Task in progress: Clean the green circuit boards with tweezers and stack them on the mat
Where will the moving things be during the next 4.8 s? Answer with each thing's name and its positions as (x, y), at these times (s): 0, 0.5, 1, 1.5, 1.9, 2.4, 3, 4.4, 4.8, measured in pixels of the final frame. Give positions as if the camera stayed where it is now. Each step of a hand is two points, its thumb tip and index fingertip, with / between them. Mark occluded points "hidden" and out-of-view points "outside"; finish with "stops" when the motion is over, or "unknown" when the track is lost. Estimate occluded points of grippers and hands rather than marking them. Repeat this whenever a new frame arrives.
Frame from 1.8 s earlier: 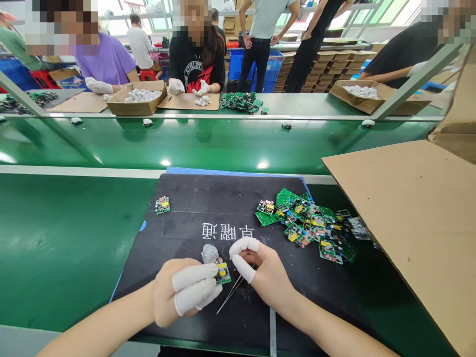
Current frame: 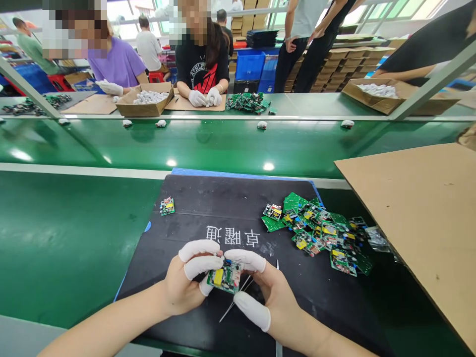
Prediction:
green circuit board with yellow transformer: (225, 277) (231, 277) (224, 281) (224, 267) (215, 250) (220, 255) (189, 205) (194, 202) (194, 202)
green circuit board with yellow transformer: hidden hidden hidden hidden hidden hidden hidden (229, 263) (235, 277)
left hand: (215, 271)/(223, 261) (218, 274)/(225, 268) (224, 280)/(224, 264) (209, 257)/(221, 263) (203, 245)/(207, 245) (216, 256)/(214, 248) (184, 210)/(188, 204) (218, 267)/(226, 251) (230, 290)/(229, 259)
right hand: (233, 289)/(226, 255) (232, 291)/(235, 268) (240, 282)/(234, 276) (237, 275)/(232, 256) (243, 264)/(236, 248) (239, 271)/(230, 253) (244, 253)/(232, 237) (231, 274)/(232, 267) (230, 273)/(226, 285)

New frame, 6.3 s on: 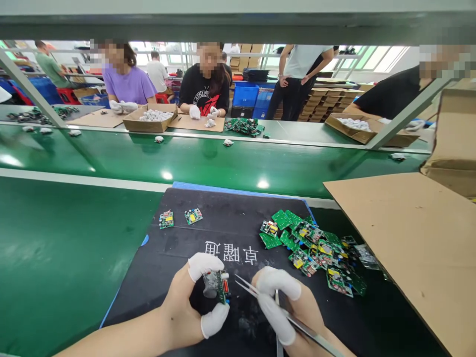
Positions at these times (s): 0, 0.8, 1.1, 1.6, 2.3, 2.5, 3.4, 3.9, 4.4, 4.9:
green circuit board with yellow transformer: (222, 288) (230, 291) (230, 290) (229, 292) (229, 289) (231, 290) (216, 265) (181, 209) (195, 206) (195, 206)
green circuit board with yellow transformer: (269, 228) (269, 228) (269, 228) (269, 228) (269, 228) (269, 228) (269, 228) (269, 228) (269, 231) (232, 286)
thin metal tweezers: (292, 319) (277, 316) (274, 318) (270, 328) (281, 326) (280, 326) (284, 323) (236, 308) stops
left hand: (218, 296)/(220, 269) (224, 293)/(229, 273) (225, 294)/(229, 274) (229, 306)/(230, 281) (229, 300)/(229, 275) (231, 302)/(233, 278) (211, 270)/(212, 248) (179, 214)/(175, 206) (190, 223)/(193, 215) (229, 306)/(235, 262)
right hand: (265, 288)/(253, 293) (251, 301)/(249, 299) (250, 303)/(248, 297) (244, 312)/(242, 302) (253, 318)/(252, 308) (253, 320)/(251, 311) (248, 296)/(243, 308) (249, 285)/(228, 275) (264, 231)/(268, 223) (255, 300)/(238, 297)

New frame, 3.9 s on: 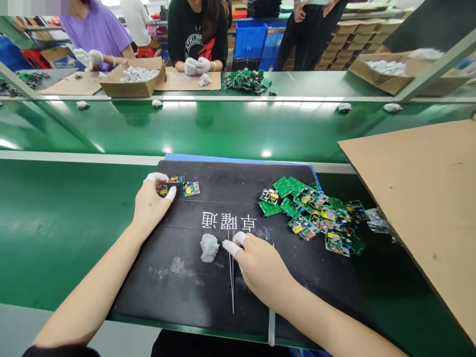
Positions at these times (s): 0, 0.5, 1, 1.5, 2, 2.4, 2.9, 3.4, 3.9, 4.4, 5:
green circuit board with yellow transformer: (173, 181) (189, 178) stops
green circuit board with yellow transformer: (269, 196) (269, 198) (224, 255) (219, 268) (220, 267) (227, 261) (217, 235) (179, 185) stops
green circuit board with yellow transformer: (270, 209) (270, 209) (270, 209) (270, 209) (270, 209) (270, 209) (270, 209) (270, 209) (265, 213) (233, 255) (224, 259)
left hand: (173, 187)/(168, 179) (183, 195)/(186, 187) (223, 272)/(230, 232) (223, 276)/(231, 248) (224, 277)/(227, 246) (217, 273)/(226, 238) (216, 250)/(214, 214) (177, 194)/(176, 176) (188, 202)/(191, 186) (217, 253)/(221, 226) (219, 262)/(221, 237)
right hand: (246, 250)/(225, 242) (264, 199)/(268, 191) (249, 267)/(232, 265) (236, 273)/(233, 242) (229, 269)/(219, 268) (224, 276)/(231, 240) (236, 248)/(240, 219) (265, 207)/(275, 190) (262, 216)/(264, 199) (243, 243)/(226, 232) (234, 248)/(218, 241)

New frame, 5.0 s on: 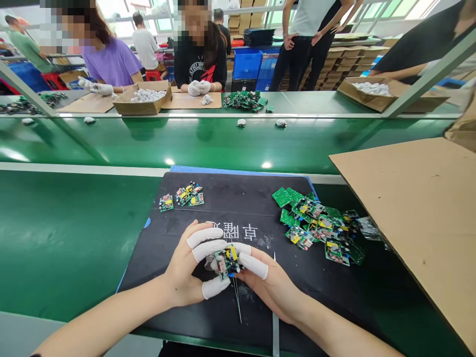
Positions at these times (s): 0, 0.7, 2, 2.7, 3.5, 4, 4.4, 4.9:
green circuit board with yellow transformer: (228, 261) (229, 261) (232, 256) (229, 242) (208, 225) (206, 222) (207, 223) (211, 228)
metal tweezers with taped grip: (275, 319) (275, 319) (275, 319) (275, 319) (276, 302) (263, 289) (247, 266) (241, 268)
left hand: (222, 269)/(224, 244) (217, 271)/(223, 248) (209, 258)/(229, 252) (218, 258)/(227, 236) (199, 212)/(212, 213) (198, 212)/(208, 208) (199, 213)/(206, 210) (202, 220)/(210, 214)
right hand: (237, 253)/(222, 247) (238, 259)/(226, 259) (239, 264)/(228, 257) (232, 256)/(232, 250) (269, 263)/(263, 266) (269, 262)/(260, 261) (263, 259)/(259, 263) (256, 253)/(249, 258)

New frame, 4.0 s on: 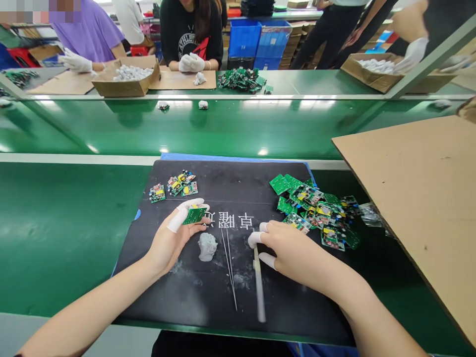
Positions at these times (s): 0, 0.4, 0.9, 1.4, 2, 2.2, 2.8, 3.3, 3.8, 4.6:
green circuit board with yellow transformer: (195, 215) (196, 216) (197, 223) (197, 223) (214, 264) (214, 266) (216, 267) (215, 265) (215, 263) (213, 254)
metal tweezers with taped grip: (259, 278) (243, 256) (235, 258) (231, 262) (308, 287) (305, 304) (285, 313) (284, 312) (282, 310) (277, 303)
left hand: (190, 202)/(201, 198) (191, 203)/(199, 200) (194, 211)/(203, 204) (195, 209)/(206, 205) (221, 277)/(225, 241) (223, 278)/(226, 245) (227, 276)/(227, 242) (228, 281)/(226, 240) (227, 280)/(226, 237) (221, 259)/(223, 231)
right hand: (265, 250)/(256, 249) (259, 247)/(255, 252) (251, 242)/(245, 247) (242, 240)/(240, 250) (263, 270)/(268, 278) (249, 281)/(247, 287) (244, 277)/(242, 284) (243, 280)/(246, 285) (241, 277)/(245, 285) (242, 268)/(240, 270)

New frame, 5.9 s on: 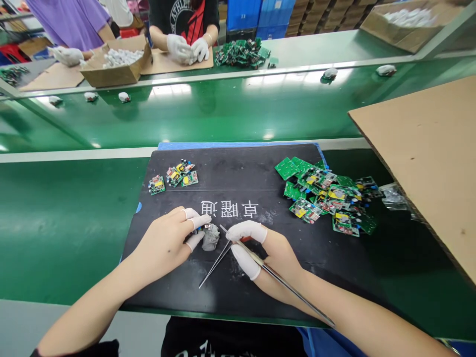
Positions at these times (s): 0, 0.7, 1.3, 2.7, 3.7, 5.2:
green circuit board with yellow transformer: (202, 224) (210, 226) (214, 237) (217, 241) stops
metal tweezers with taped grip: (271, 273) (277, 287) (284, 287) (292, 290) stops
left hand: (198, 228)/(210, 219) (205, 222)/(209, 204) (214, 237)/(218, 217) (220, 249)/(220, 225) (216, 248)/(220, 224) (216, 249)/(221, 225)
right hand: (238, 241)/(230, 240) (244, 255)/(236, 255) (248, 255)/(240, 256) (254, 256)/(244, 261) stops

